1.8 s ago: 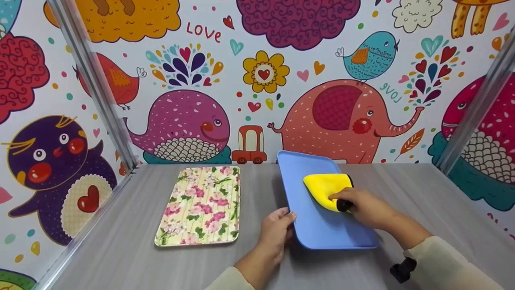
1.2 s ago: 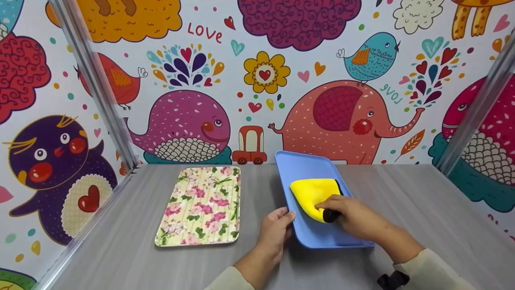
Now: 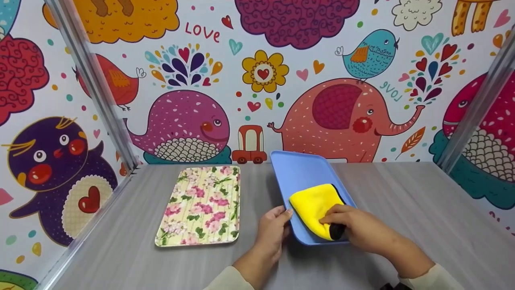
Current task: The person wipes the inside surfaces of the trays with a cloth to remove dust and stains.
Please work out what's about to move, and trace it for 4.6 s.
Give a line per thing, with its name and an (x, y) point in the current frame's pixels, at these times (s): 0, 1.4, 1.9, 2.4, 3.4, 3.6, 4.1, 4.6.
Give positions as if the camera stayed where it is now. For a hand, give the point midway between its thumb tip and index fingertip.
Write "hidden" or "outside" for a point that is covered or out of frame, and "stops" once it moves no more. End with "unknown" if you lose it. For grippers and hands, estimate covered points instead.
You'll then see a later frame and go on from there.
blue plastic tray: (318, 199) (318, 200) (328, 201) (334, 196) stops
yellow cloth with black trim: (317, 209) (343, 219) (349, 213) (349, 220) (344, 224) stops
left hand: (292, 211) (290, 213) (297, 212) (302, 209) (301, 218) (297, 213) (263, 194) (199, 190)
right hand: (330, 232) (354, 212) (361, 202) (358, 208) (353, 212) (352, 214) stops

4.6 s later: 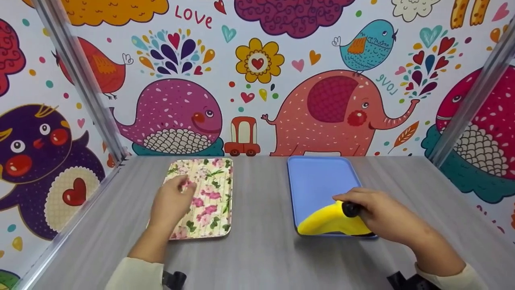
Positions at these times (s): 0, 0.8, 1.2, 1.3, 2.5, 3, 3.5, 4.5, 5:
floral patterned tray: (194, 197) (193, 196) (193, 197) (194, 197) (208, 194) (212, 193) (217, 189) (259, 192) (263, 190)
yellow cloth with black trim: (335, 220) (333, 219) (333, 220) (332, 220) (331, 221) (331, 222) (331, 222) (338, 198) (325, 205)
left hand: (190, 183) (158, 211) (155, 214) (155, 214) (175, 211) (178, 210) (183, 203) (227, 206) (233, 206)
right hand: (343, 211) (342, 211) (342, 210) (341, 210) (339, 212) (338, 213) (338, 212) (352, 188) (337, 200)

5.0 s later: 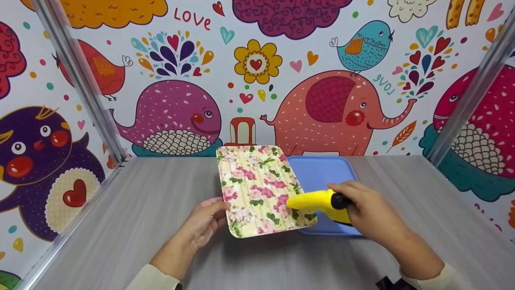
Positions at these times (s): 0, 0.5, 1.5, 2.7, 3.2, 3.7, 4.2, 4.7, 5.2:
floral patterned tray: (262, 190) (261, 188) (269, 191) (286, 202) (300, 212) (303, 213) (302, 214) (307, 217) (313, 220)
yellow cloth with black trim: (323, 204) (312, 208) (313, 213) (298, 232) (295, 238) (294, 232) (289, 217) (288, 203) (288, 187)
left hand: (232, 206) (232, 204) (243, 208) (259, 219) (269, 228) (273, 231) (273, 231) (276, 234) (280, 236)
right hand: (335, 199) (325, 223) (309, 235) (292, 260) (289, 267) (289, 262) (286, 242) (285, 225) (285, 208)

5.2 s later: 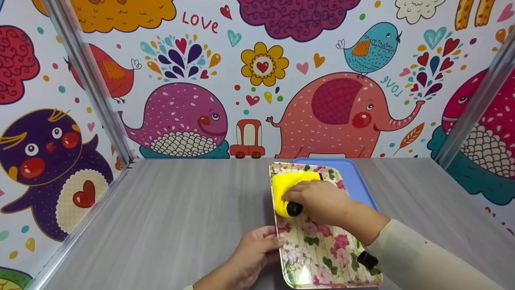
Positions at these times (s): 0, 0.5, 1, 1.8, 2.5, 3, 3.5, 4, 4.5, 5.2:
yellow cloth with black trim: (295, 189) (297, 180) (300, 179) (314, 178) (326, 175) (325, 180) (316, 185) (305, 191) (297, 198) (299, 205)
right hand: (292, 210) (292, 200) (297, 198) (314, 197) (326, 196) (326, 200) (315, 206) (304, 213) (294, 224) (301, 231)

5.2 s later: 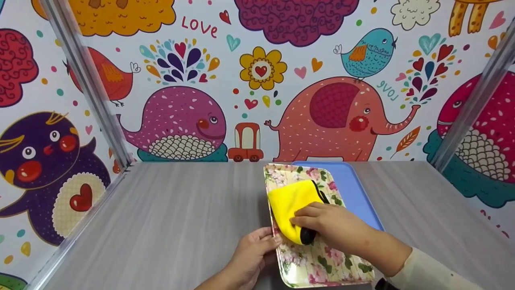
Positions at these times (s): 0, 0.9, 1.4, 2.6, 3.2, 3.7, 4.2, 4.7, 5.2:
floral patterned tray: (314, 223) (313, 223) (308, 220) (299, 215) (296, 214) (295, 213) (298, 214) (302, 216) (297, 213)
yellow cloth with black trim: (297, 208) (311, 196) (310, 189) (296, 205) (289, 213) (293, 212) (301, 204) (308, 197) (311, 196)
left hand: (283, 238) (282, 237) (278, 234) (274, 230) (270, 228) (270, 227) (273, 229) (275, 230) (271, 228)
right hand: (299, 234) (316, 217) (317, 210) (301, 230) (292, 245) (304, 237) (313, 225) (319, 217) (319, 219)

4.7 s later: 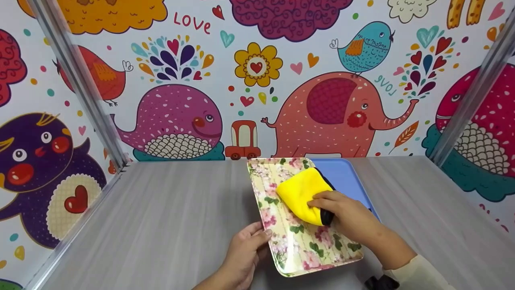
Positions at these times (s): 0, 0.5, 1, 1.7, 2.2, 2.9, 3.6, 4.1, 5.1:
floral patterned tray: (299, 214) (295, 211) (290, 208) (287, 207) (286, 206) (283, 205) (283, 205) (279, 202) (271, 199)
yellow cloth with black trim: (306, 195) (308, 193) (306, 198) (293, 210) (284, 220) (288, 222) (297, 208) (303, 202) (303, 212)
left hand: (272, 229) (269, 227) (265, 224) (264, 223) (262, 223) (261, 221) (261, 222) (257, 219) (251, 217)
right hand: (317, 215) (318, 216) (314, 220) (299, 239) (291, 249) (301, 251) (312, 229) (315, 226) (313, 239)

